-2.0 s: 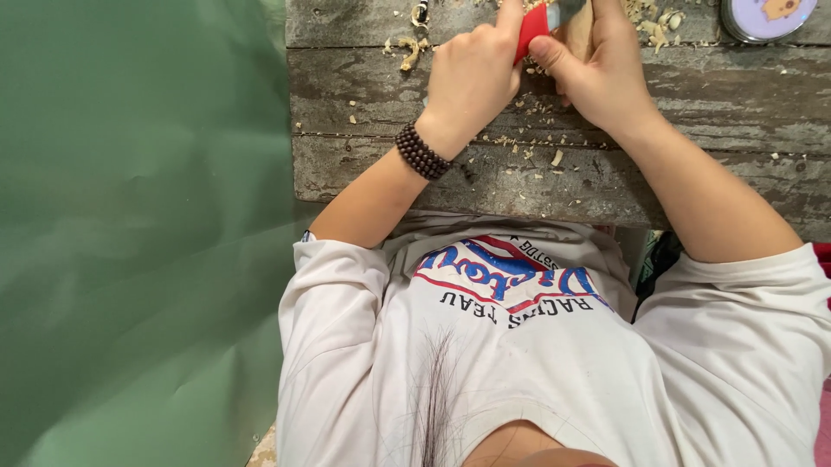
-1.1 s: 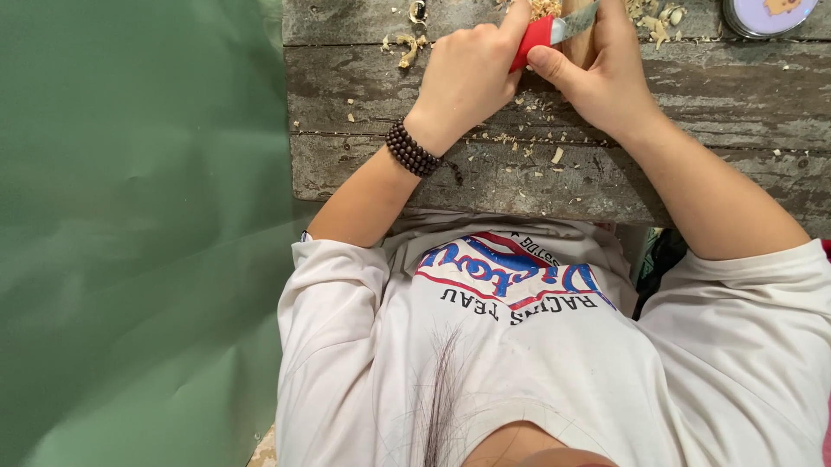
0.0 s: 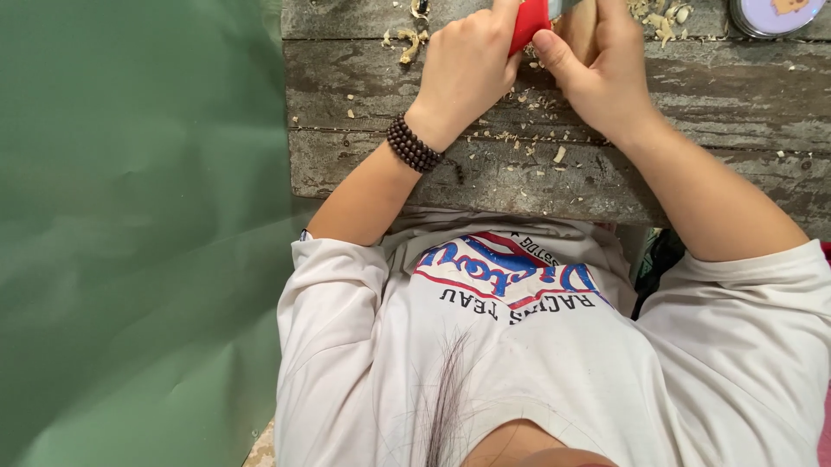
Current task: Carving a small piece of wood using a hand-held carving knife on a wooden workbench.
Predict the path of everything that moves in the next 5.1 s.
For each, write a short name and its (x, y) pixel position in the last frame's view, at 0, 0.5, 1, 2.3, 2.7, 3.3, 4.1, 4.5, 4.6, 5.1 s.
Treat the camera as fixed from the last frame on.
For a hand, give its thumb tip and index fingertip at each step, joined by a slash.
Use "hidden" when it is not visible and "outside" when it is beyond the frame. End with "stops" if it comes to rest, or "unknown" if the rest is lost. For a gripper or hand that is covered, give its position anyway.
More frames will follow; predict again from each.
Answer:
left hand: (513, 50)/(507, 13) (509, 59)/(513, 15) (510, 52)/(508, 9) (503, 56)/outside (498, 52)/(508, 3) (498, 52)/(504, 6) (500, 48)/outside (498, 55)/(503, 19) (496, 57)/(502, 18) (496, 47)/(499, 5)
right hand: (535, 32)/(568, 35) (537, 51)/(573, 9) (540, 24)/(575, 34) (532, 34)/outside (535, 28)/(569, 18) (532, 29)/(558, 9) (529, 28)/outside (526, 37)/(559, 13) (528, 37)/(561, 18) (532, 21)/(575, 45)

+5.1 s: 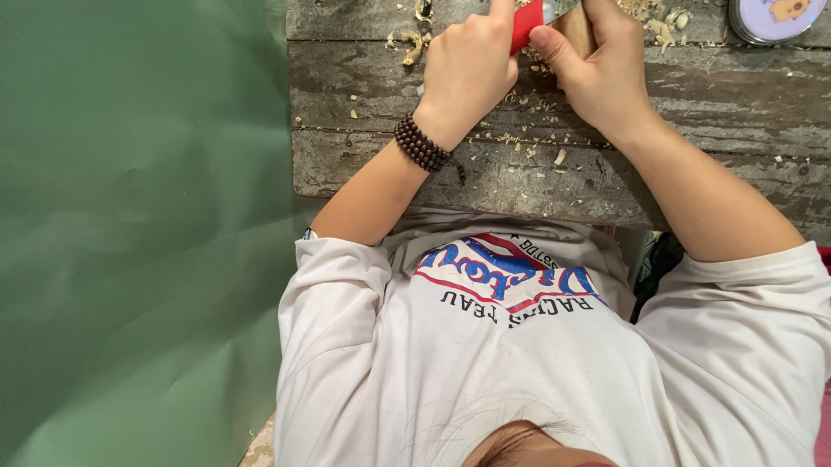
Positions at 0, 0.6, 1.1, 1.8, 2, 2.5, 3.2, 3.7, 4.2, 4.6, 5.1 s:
small piece of light wood: (575, 30) (582, 35) (577, 28) (577, 35) (577, 35) (582, 33) (587, 35) (584, 32) (584, 34) (577, 32) (595, 31)
left hand: (498, 53)/(501, 13) (507, 58)/outside (505, 53)/(504, 4) (507, 61)/(506, 27) (508, 63)/(506, 27) (500, 56)/(512, 5) (517, 60)/(516, 19) (514, 53)/(512, 15) (515, 54)/(513, 12) (500, 51)/(506, 11) (535, 57)/(519, 13)
right hand: (533, 27)/(575, 52) (534, 41)/(555, 24) (538, 25)/(574, 39) (528, 50)/outside (529, 53)/(557, 17) (531, 43)/(568, 9) (534, 49)/outside (534, 38)/outside (534, 46)/outside (531, 42)/(568, 18) (544, 34)/(566, 21)

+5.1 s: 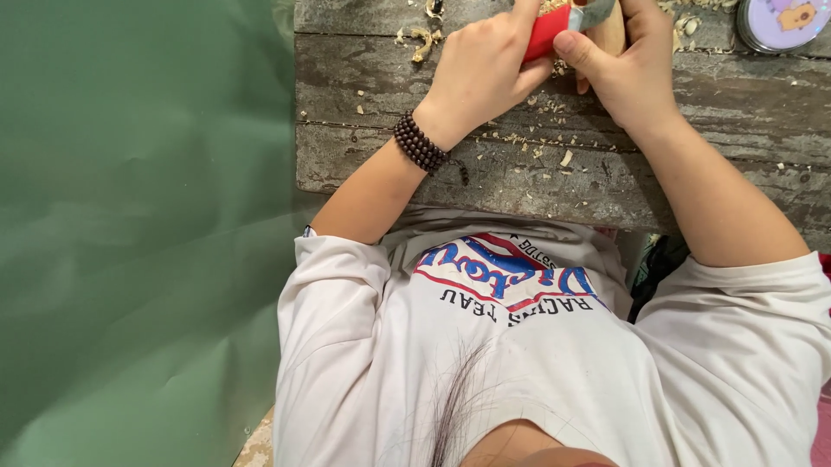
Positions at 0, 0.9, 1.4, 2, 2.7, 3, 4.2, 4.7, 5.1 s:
red-handled carving knife: (552, 25) (559, 37) (556, 28) (549, 16) (554, 32) (551, 22) (542, 7) (542, 15) outside
small piece of light wood: (606, 32) (604, 41) (600, 37) (614, 24) (602, 39) (597, 33) (582, 51) stops
left hand: (546, 57)/(531, 12) (535, 69)/(546, 22) (531, 57)/(536, 7) (532, 45)/(531, 10) (517, 57)/(534, 9) (519, 56)/(527, 2) (542, 26)/outside (542, 30)/outside (546, 11)/outside
right hand: (556, 34)/(578, 21) (552, 53)/outside (549, 43)/(582, 29) (567, 22)/(587, 41) (546, 51)/(585, 15) (545, 37)/(596, 46) unknown

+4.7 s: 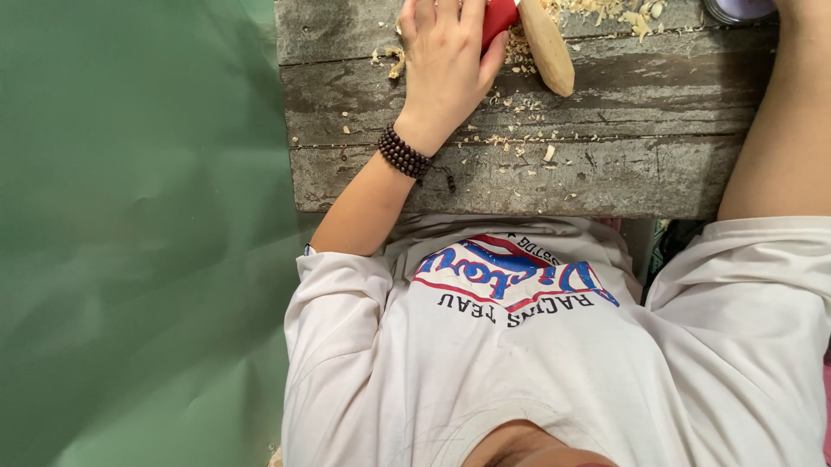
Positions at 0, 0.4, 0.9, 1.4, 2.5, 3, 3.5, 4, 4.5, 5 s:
red-handled carving knife: (500, 14) (492, 0) (500, 1) (518, 7) (537, 19) (538, 27) (531, 25) (528, 28) (527, 22) (528, 21)
small piece of light wood: (547, 45) (547, 45) (550, 49) (621, 4) (599, 14) (585, 29) (575, 31) stops
left hand: (503, 29)/outside (502, 10)/outside (511, 16)/outside (524, 28)/outside (547, 48)/outside (521, 63)/(522, 7) (515, 60)/(513, 15) (512, 62)/(511, 18) (515, 58)/(512, 5) (511, 56)/(507, 14)

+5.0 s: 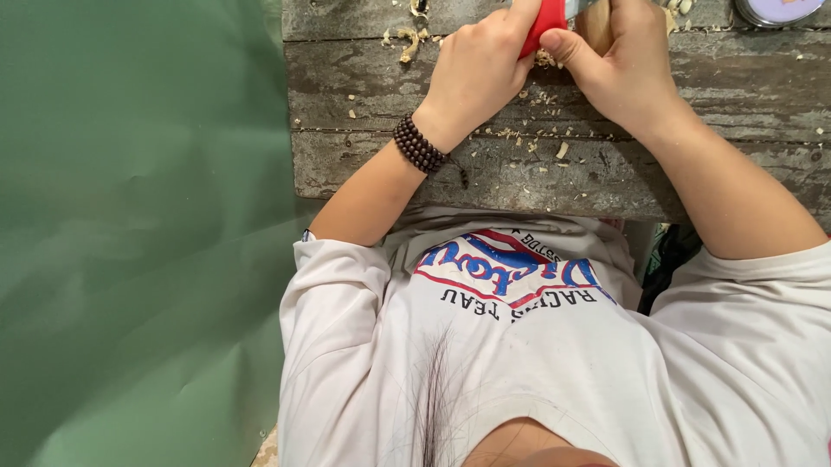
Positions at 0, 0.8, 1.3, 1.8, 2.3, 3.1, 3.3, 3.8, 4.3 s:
red-handled carving knife: (551, 14) (551, 23) (551, 8) (558, 34) (554, 28) (549, 18) (548, 26) (548, 30) (546, 20)
left hand: (530, 51)/(529, 5) (528, 54)/outside (525, 49)/outside (526, 70)/(546, 10) (520, 58)/outside (518, 54)/(526, 4) (516, 53)/(531, 12) (519, 59)/(532, 12) (514, 53)/(526, 11)
right hand: (541, 29)/(597, 45) (542, 38)/outside (548, 26)/(578, 13) (541, 57)/(591, 52) (542, 44)/(586, 31) (538, 39)/(574, 27) (533, 45)/outside (532, 51)/(569, 7) (533, 44)/outside

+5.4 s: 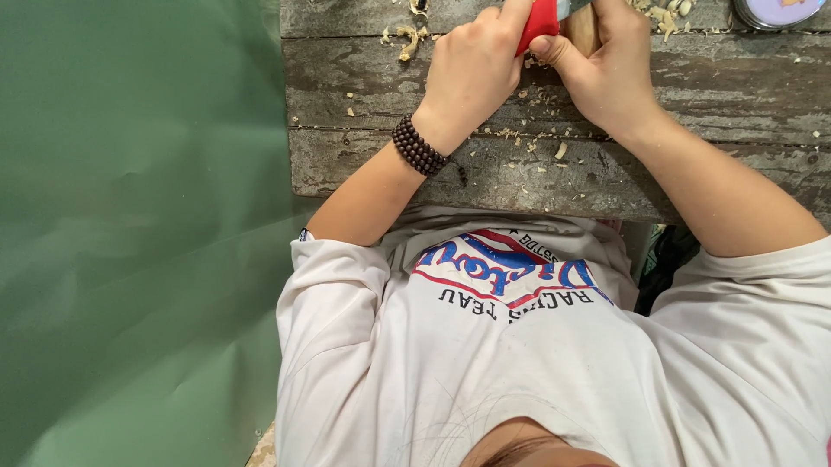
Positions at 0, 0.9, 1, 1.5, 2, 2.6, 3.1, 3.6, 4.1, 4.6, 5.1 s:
left hand: (517, 45)/(516, 7) (516, 53)/(522, 3) (512, 50)/(518, 5) (520, 53)/(534, 3) (518, 54)/(527, 1) (517, 52)/(527, 11) (510, 48)/outside (510, 50)/(524, 8) (514, 45)/(522, 9) (512, 49)/(521, 5) (512, 38)/outside
right hand: (529, 34)/(580, 44) (536, 24)/(568, 27) (536, 19)/(578, 41) (539, 33)/outside (537, 30)/(556, 10) (530, 42)/(571, 24) (537, 26)/(566, 27) (531, 39)/outside (532, 33)/outside (531, 41)/outside (536, 18)/(572, 15)

